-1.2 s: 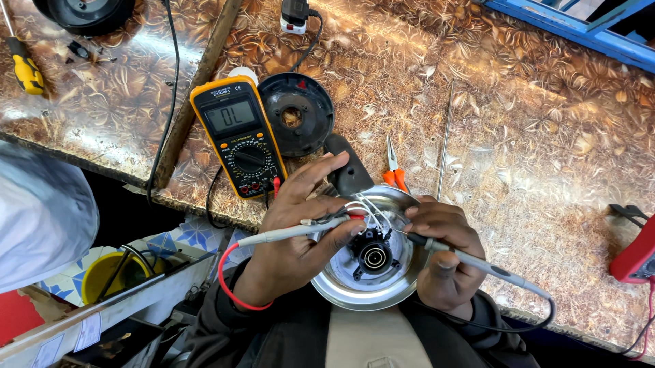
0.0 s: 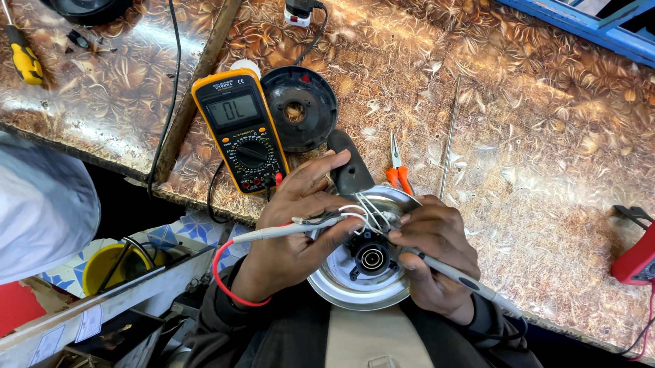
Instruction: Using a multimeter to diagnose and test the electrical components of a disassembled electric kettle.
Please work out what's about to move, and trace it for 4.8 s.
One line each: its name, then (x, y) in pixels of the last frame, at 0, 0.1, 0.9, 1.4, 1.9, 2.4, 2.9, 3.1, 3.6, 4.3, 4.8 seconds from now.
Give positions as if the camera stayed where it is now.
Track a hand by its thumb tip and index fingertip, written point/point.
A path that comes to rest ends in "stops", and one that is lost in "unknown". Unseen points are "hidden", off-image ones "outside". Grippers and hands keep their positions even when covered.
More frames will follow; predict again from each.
steel electric kettle with black handle: (366, 235) (366, 235) (369, 231) (368, 228) (368, 226) (372, 231) (373, 240) (371, 236) (371, 204) (371, 151) (371, 150)
grey multimeter probe with red lead: (287, 231) (287, 231) (288, 226) (286, 227) (287, 234) (286, 236) (251, 204) (291, 186) (305, 201) (309, 195) (327, 213)
grey multimeter probe with black lead: (456, 276) (458, 274) (485, 271) (478, 288) (479, 286) (483, 256) (454, 257) (451, 259) (438, 254) (416, 225) (401, 227)
left hand: (357, 220)/(360, 206) (355, 221)/(360, 207) (360, 215)/(361, 201) (359, 212)/(360, 200) (358, 215)/(357, 202) (358, 220)/(361, 208) (287, 176)/(320, 187) (336, 173)/(344, 175) (361, 190)/(355, 185) (363, 178)/(342, 177) (371, 195)/(352, 194)
right hand: (408, 259)/(396, 238) (409, 261)/(393, 240) (443, 248)/(419, 245) (433, 255)/(412, 243) (434, 252)/(414, 240) (465, 228)/(454, 205) (431, 232)/(415, 205) (430, 234)/(418, 205) (424, 241)/(420, 210) (395, 210)/(397, 190) (354, 224)/(392, 190)

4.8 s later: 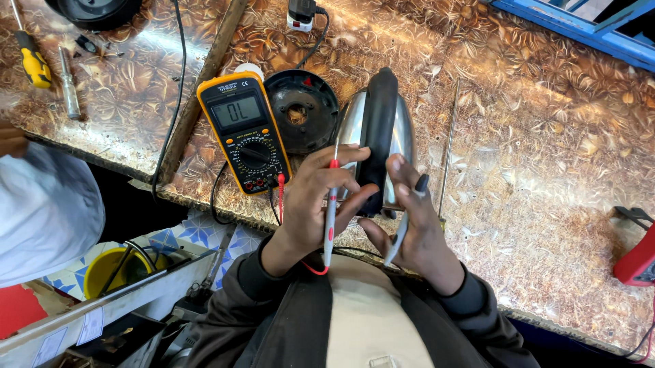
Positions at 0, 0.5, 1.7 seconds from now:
steel electric kettle with black handle: (375, 146) (372, 141) (352, 166)
grey multimeter probe with red lead: (332, 208) (342, 253) (129, 76)
grey multimeter probe with black lead: (404, 222) (383, 200) (126, 27)
left hand: (375, 190)/(356, 188) (394, 234)/(365, 231) (116, 45)/(130, 56)
right hand: (357, 221)/(395, 184) (353, 210)/(373, 165) (336, 218)/(382, 164)

